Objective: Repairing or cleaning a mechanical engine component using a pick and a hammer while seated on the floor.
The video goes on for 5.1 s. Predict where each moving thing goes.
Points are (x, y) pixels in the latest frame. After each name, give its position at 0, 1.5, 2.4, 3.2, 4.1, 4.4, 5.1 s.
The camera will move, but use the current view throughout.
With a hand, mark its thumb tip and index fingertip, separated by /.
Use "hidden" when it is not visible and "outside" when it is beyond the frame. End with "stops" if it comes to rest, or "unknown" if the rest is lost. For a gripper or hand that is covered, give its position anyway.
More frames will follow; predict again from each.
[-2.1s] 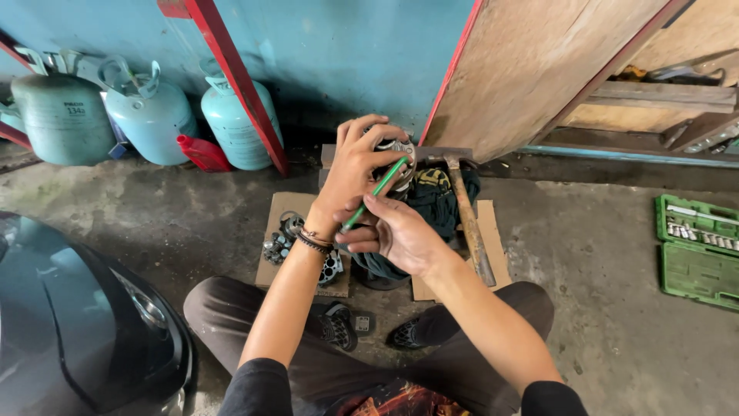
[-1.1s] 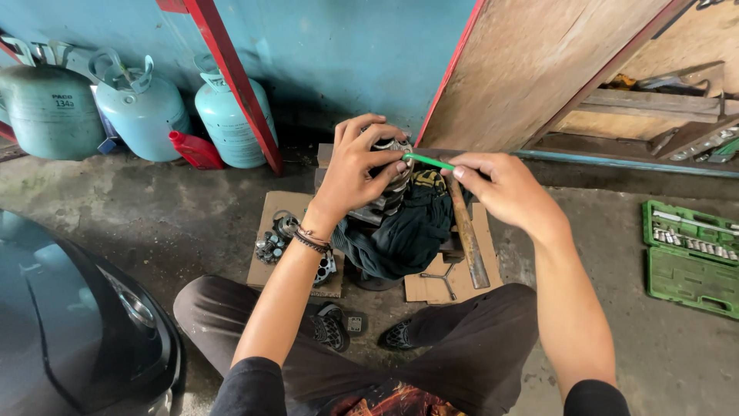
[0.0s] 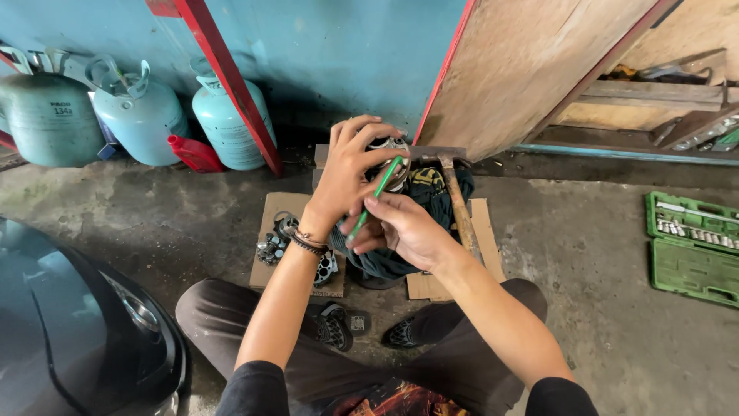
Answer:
green L-shaped hex key: (375, 196) (398, 203) (440, 174) (367, 195) (445, 170) (445, 165) (374, 199)
right hand: (371, 197)/(357, 211) (392, 210)/(382, 224) (457, 183)/(446, 182) (364, 193)/(343, 204) (461, 177)/(451, 176) (463, 171)/(453, 170) (369, 202)/(347, 213)

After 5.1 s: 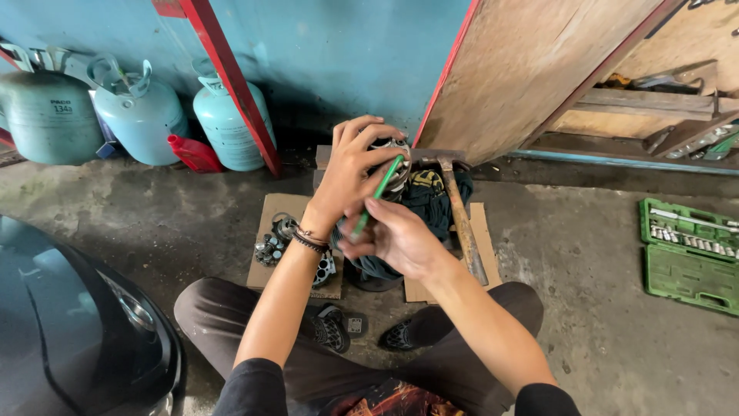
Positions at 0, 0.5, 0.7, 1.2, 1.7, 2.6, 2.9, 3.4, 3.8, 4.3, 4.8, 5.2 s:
green L-shaped hex key: (376, 196) (440, 176) (441, 170) (371, 193) (397, 199) (427, 196) (368, 191) (407, 199) (440, 173) (443, 163) (431, 187) (371, 195)
right hand: (371, 199)/(349, 210) (453, 186)/(443, 188) (455, 174)/(444, 176) (365, 190)/(346, 203) (396, 213)/(376, 223) (427, 204)/(421, 220) (363, 189)/(336, 201) (404, 212)/(390, 220) (454, 181)/(447, 184) (457, 165)/(447, 165) (439, 193)/(439, 212) (365, 193)/(345, 203)

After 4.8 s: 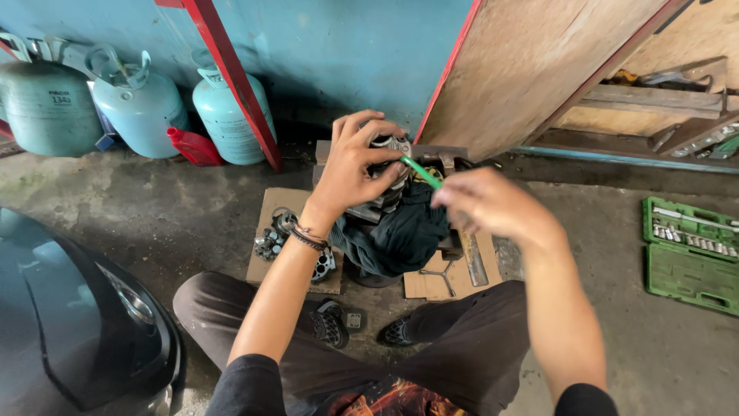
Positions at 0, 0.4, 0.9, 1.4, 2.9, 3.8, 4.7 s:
green L-shaped hex key: (434, 184) (373, 192) (418, 191) (443, 157) (426, 188) (451, 251) (456, 282)
left hand: (404, 166)/(403, 160) (402, 163)/(405, 157) (403, 156)/(406, 152) (407, 158)/(405, 155) (399, 159)/(406, 113) (378, 204)/(359, 105) (398, 194)/(360, 128)
right hand: (442, 190)/(441, 209) (367, 189)/(347, 199) (422, 204)/(408, 215) (456, 162)/(444, 163) (431, 196)/(427, 197) (455, 269)/(442, 264) (461, 297)/(448, 294)

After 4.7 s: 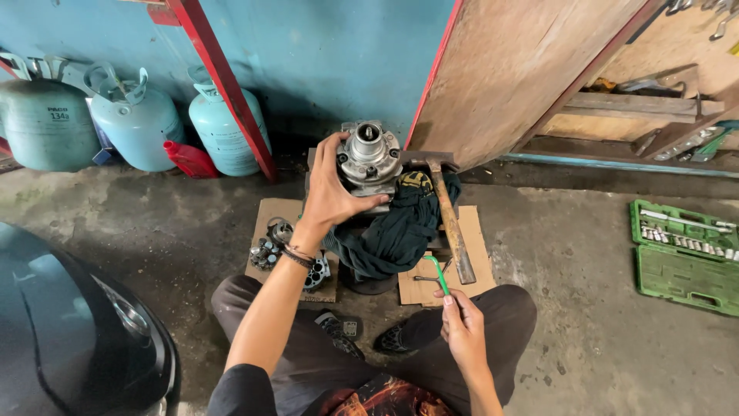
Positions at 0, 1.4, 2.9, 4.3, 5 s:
green L-shaped hex key: (443, 284) (418, 152) (418, 175) (416, 151) (401, 136)
left hand: (384, 198)/(346, 135) (379, 160)/(383, 148) stops
right hand: (448, 298)/(435, 295) (429, 152)/(424, 159) (418, 176)/(425, 190) (426, 148)/(427, 158) (410, 129)/(404, 131)

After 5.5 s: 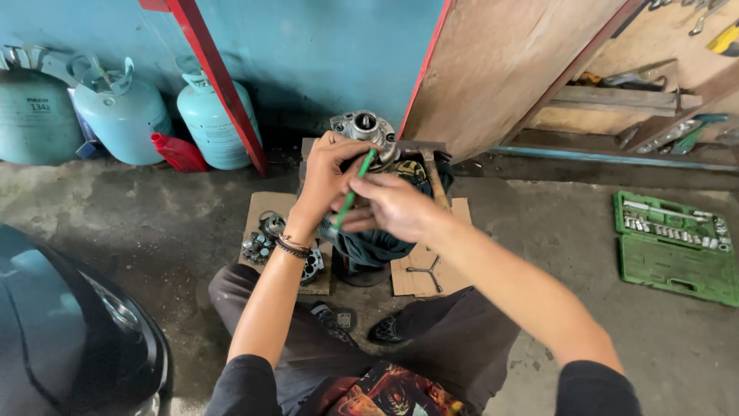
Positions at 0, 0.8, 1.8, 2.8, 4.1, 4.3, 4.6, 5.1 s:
green L-shaped hex key: (354, 188) (411, 152) (404, 137) (374, 193) (403, 142) (402, 140) (379, 197) (364, 199)
right hand: (352, 178)/(342, 183) (417, 157)/(408, 158) (407, 136)/(397, 135) (374, 176)/(361, 172) (409, 142)/(403, 143) (406, 142)/(401, 141) (373, 184)/(369, 184) (363, 180)/(355, 190)

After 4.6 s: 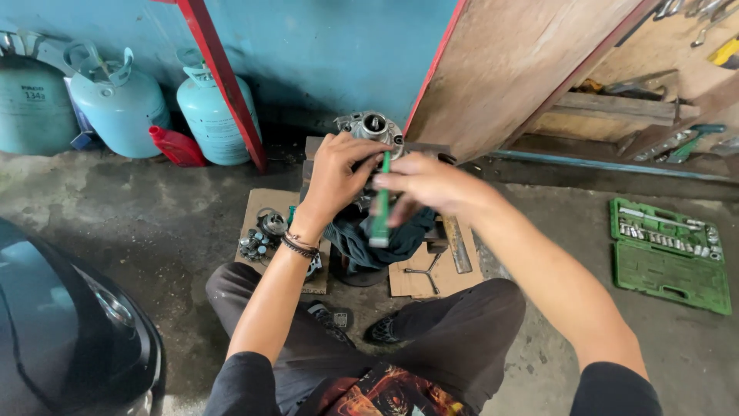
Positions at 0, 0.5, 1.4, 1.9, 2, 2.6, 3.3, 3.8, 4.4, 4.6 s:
green L-shaped hex key: (383, 194) (369, 195) (415, 137) (417, 149) (410, 189) (364, 187) (415, 143) (417, 143) (413, 143) (410, 190)
right hand: (378, 180)/(374, 180) (368, 176)/(359, 186) (424, 134)/(413, 137) (423, 148)/(417, 156) (400, 178)/(399, 182) (360, 174)/(346, 172) (424, 146)/(414, 144) (424, 145)/(414, 143) (420, 141)/(413, 142) (397, 176)/(392, 178)

